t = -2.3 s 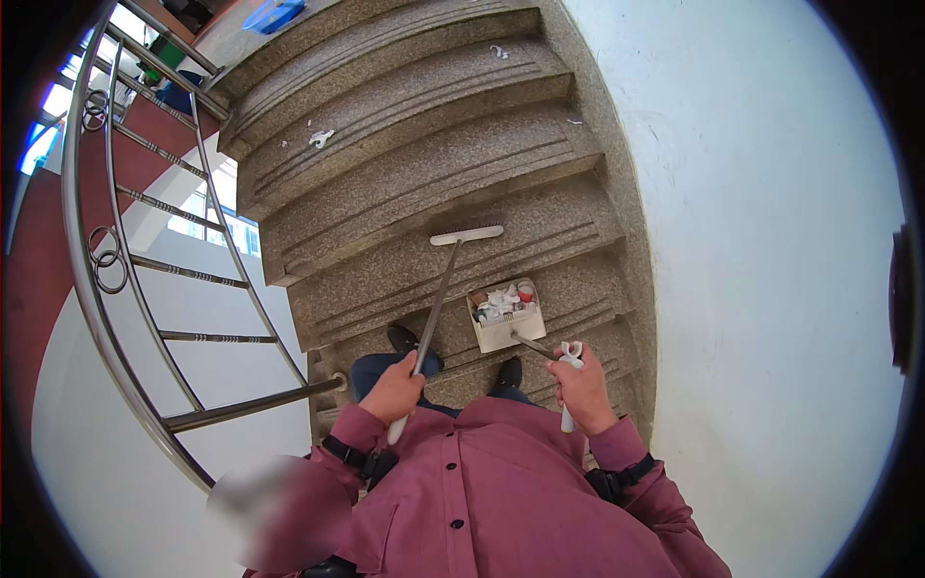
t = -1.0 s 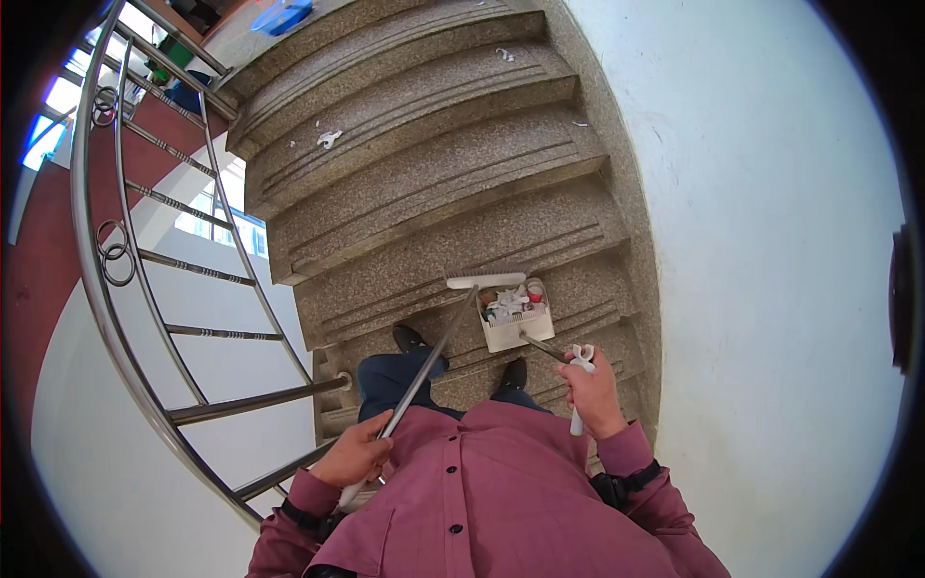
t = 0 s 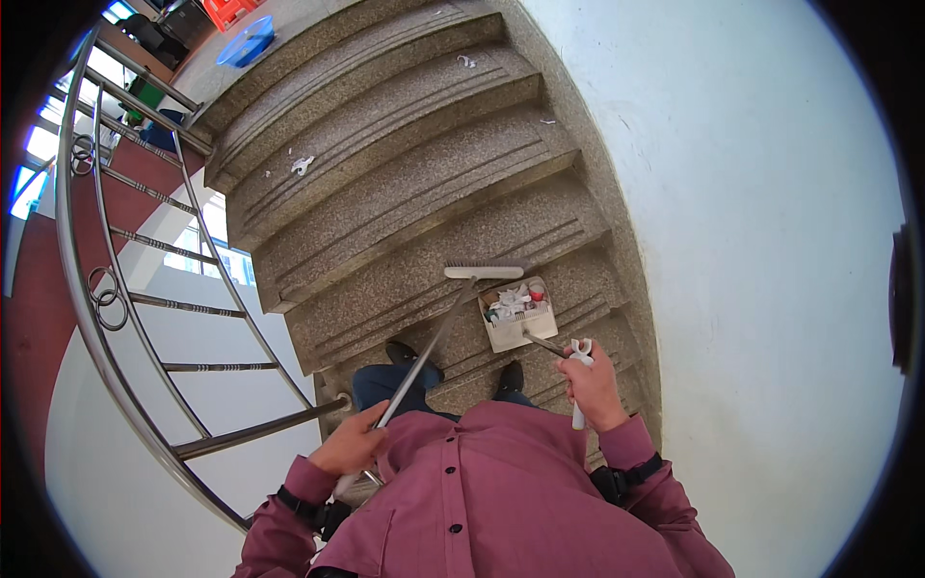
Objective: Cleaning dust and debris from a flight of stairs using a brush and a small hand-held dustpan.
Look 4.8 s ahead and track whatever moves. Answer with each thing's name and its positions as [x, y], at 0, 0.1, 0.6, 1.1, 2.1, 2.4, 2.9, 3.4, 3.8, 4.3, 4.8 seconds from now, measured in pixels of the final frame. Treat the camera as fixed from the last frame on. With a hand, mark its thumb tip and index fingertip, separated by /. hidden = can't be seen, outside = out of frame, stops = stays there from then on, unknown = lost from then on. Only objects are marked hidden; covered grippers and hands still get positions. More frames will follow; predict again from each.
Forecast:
white broom with metal handle: [426, 351] [418, 342] [431, 368] [403, 361] [464, 339] [413, 321] [306, 312] [282, 330] [264, 339] [231, 295] [238, 272]
white long-handled dustpan: [517, 316] [517, 317] [514, 314] [519, 310] [521, 304] [511, 292] [465, 246] [447, 225] [427, 219] [412, 212] [408, 205]
left hand: [387, 434]/[390, 405] [379, 431]/[386, 401] [402, 440]/[403, 405] [391, 446]/[388, 416] [417, 437]/[425, 394] [389, 440]/[390, 387] [323, 433]/[310, 390] [312, 418]/[296, 388] [292, 397]/[279, 378] [257, 305]/[252, 308] [269, 293]/[264, 298]
right hand: [564, 361]/[570, 354] [564, 361]/[570, 354] [562, 358]/[568, 352] [565, 358]/[571, 351] [607, 365]/[609, 355] [645, 360]/[641, 344] [610, 287]/[604, 275] [584, 259]/[579, 247] [555, 191]/[554, 191] [539, 139]/[543, 138] [525, 119]/[532, 117]

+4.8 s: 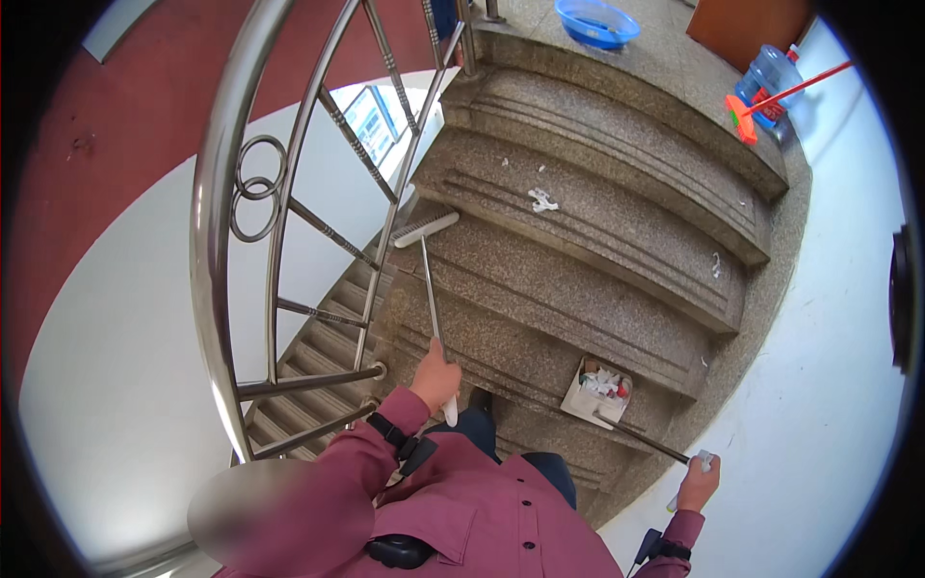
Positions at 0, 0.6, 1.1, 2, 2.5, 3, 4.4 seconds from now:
white broom with metal handle: [431, 296] [419, 290] [483, 314] [543, 349] [493, 349] [592, 375] [646, 385]
white long-handled dustpan: [598, 396] [610, 396] [613, 398] [612, 400] [613, 401] [616, 402] [626, 390]
left hand: [453, 366]/[435, 342] [429, 344]/[428, 335] [499, 378]/[490, 359] [545, 421]/[529, 388] [505, 399]/[500, 383] [604, 428]/[596, 417] [479, 437]/[525, 399]
right hand: [699, 458]/[703, 457] [693, 453]/[699, 450] [691, 450]/[697, 447] [694, 449]/[700, 448] [693, 449]/[699, 448] [693, 450]/[699, 448] [653, 391]/[638, 388]

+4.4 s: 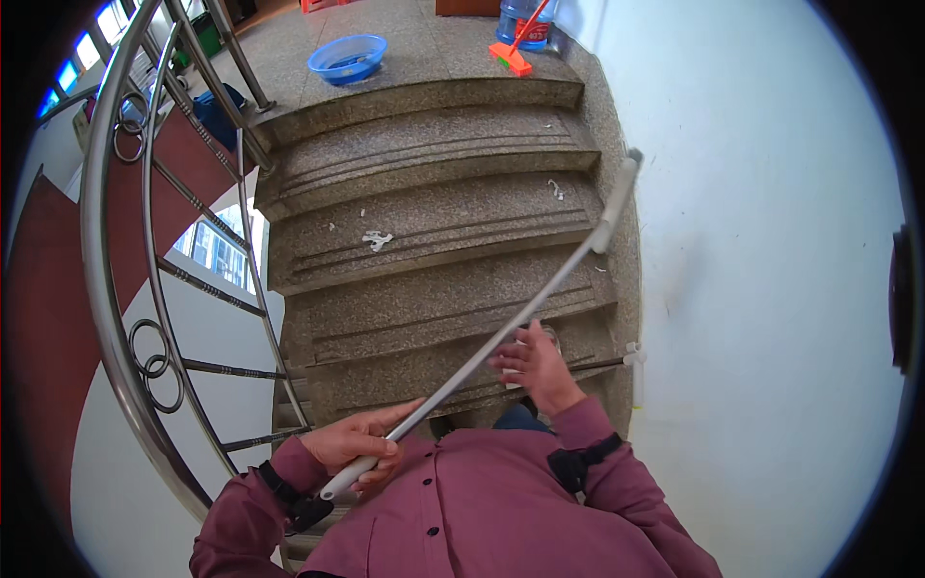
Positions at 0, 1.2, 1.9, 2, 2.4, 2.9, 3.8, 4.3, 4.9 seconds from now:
white broom with metal handle: [506, 332] [588, 260] [579, 248] [577, 245] [578, 271] [574, 285] [499, 275] [525, 272] [493, 284]
left hand: [397, 448]/[422, 401] [522, 297]/[526, 279] [546, 287]/[540, 271] [541, 287]/[535, 270] [499, 265]/[495, 258] [330, 427]/[325, 421] [293, 407]/[295, 401] [284, 402]/[287, 395] [281, 419]/[283, 412]
right hand: [537, 330]/[526, 335] [551, 282]/[541, 286] [544, 282]/[538, 284] [539, 281]/[532, 283] [558, 282]/[549, 287] [548, 316]/[548, 318] [484, 304]/[485, 308] [522, 298]/[518, 301] [483, 308]/[477, 314]

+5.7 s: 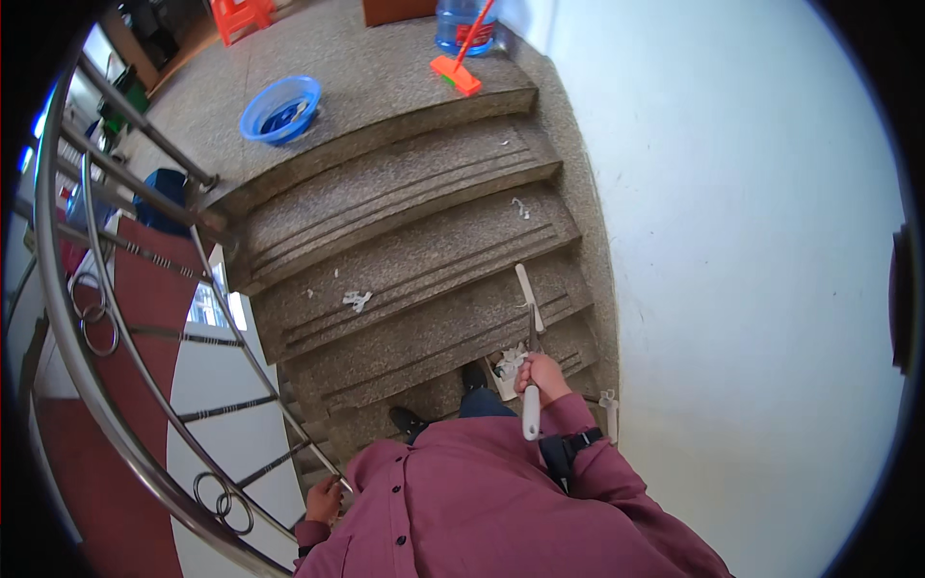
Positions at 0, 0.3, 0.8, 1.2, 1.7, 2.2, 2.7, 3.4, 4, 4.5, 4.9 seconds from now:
white broom with metal handle: [533, 335] [601, 302] [631, 233] [630, 226] [623, 264] [615, 265] [617, 208] [621, 258] [608, 256] [626, 224] [630, 239]
left hand: [337, 485]/[338, 477] [358, 454]/[357, 444] [375, 445]/[373, 442] [375, 448]/[366, 445] [363, 446]/[361, 444] [358, 448]/[354, 440] [358, 444]/[354, 438] [371, 437]/[370, 432] [374, 451]/[374, 444] stops
right hand: [525, 354]/[525, 365] [604, 329]/[604, 338] [630, 264]/[631, 276] [627, 264]/[628, 272] [619, 301]/[617, 309] [613, 300]/[611, 307] [612, 236]/[611, 243] [620, 294]/[616, 296] [616, 294]/[611, 297] [630, 240]/[632, 246] [641, 262]/[639, 268]

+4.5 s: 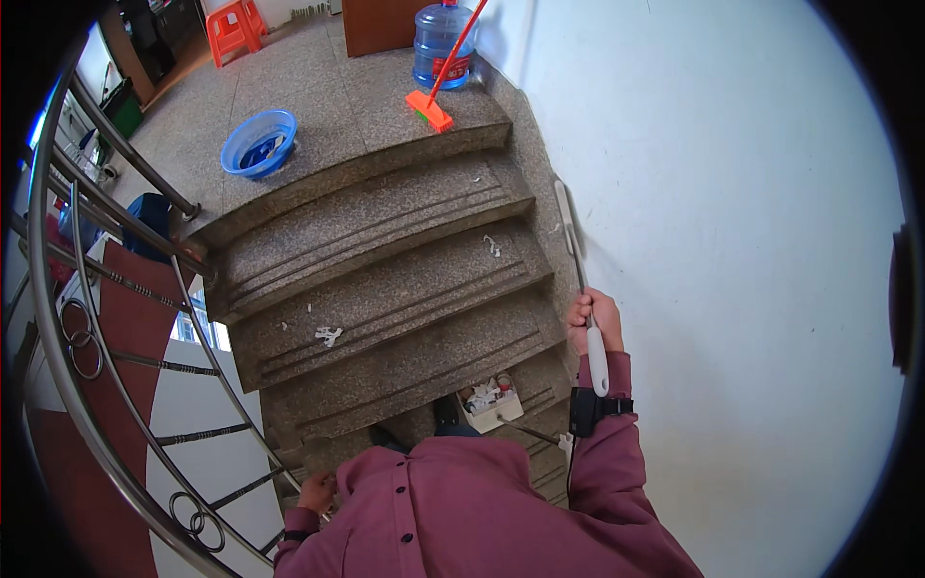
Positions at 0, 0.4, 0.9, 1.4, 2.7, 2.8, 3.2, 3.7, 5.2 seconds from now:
white broom with metal handle: [581, 270] [586, 285] [588, 314] [589, 340] [602, 399] [600, 400] [584, 365] [565, 328] [604, 382]
left hand: [334, 478]/[336, 475] [337, 478]/[339, 475] [337, 477]/[339, 472] [333, 471]/[331, 464] [330, 452]/[328, 457] [330, 451]/[328, 456] [324, 456]/[323, 461] [316, 460]/[314, 464] [337, 442]/[335, 449]
right hand: [585, 287]/[586, 293] [598, 308]/[595, 314] [599, 343]/[597, 352] [597, 368]/[594, 378] [605, 421]/[606, 433] [601, 417]/[603, 426] [570, 373]/[569, 381] [551, 349]/[552, 353] [601, 423]/[599, 411]

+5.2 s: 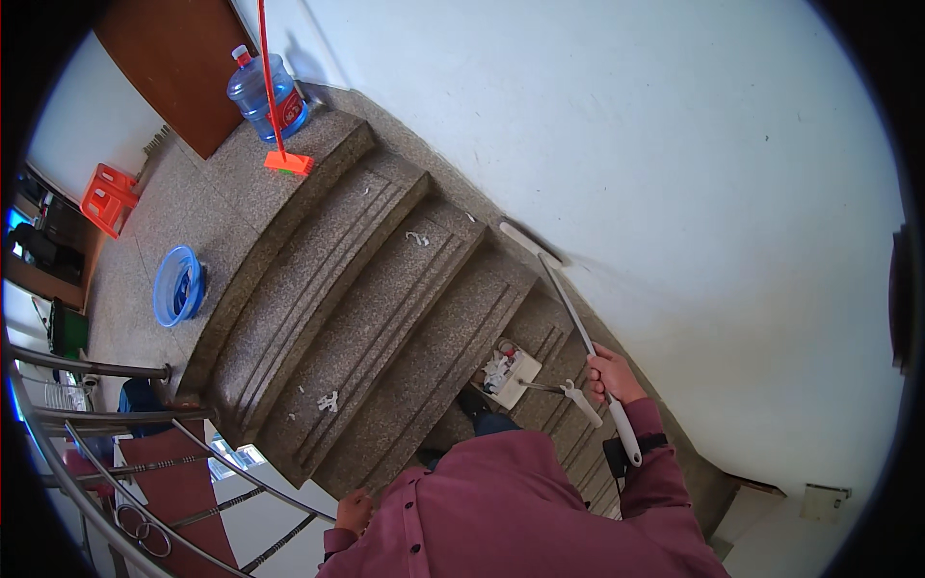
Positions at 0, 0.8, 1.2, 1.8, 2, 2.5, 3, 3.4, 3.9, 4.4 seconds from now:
white broom with metal handle: [572, 315] [569, 333] [593, 347] [549, 315] [531, 313] [556, 335] [569, 330] [556, 322] [502, 293] [538, 326]
left hand: [369, 496]/[372, 502] [368, 494]/[368, 499] [372, 500]/[373, 505] [375, 511]/[378, 512] [377, 513]/[381, 509] [378, 512]/[381, 508] [373, 514]/[375, 513] [376, 515]/[374, 513] [371, 519]/[372, 519] [379, 521]/[378, 517]
right hand: [590, 358]/[586, 345] [580, 363]/[573, 349] [601, 358]/[606, 370] [545, 334]/[546, 338] [530, 328]/[531, 337] [559, 350]/[561, 358] [568, 342]/[569, 346] [548, 338]/[546, 346] [497, 314]/[500, 320] [535, 341]/[537, 350]

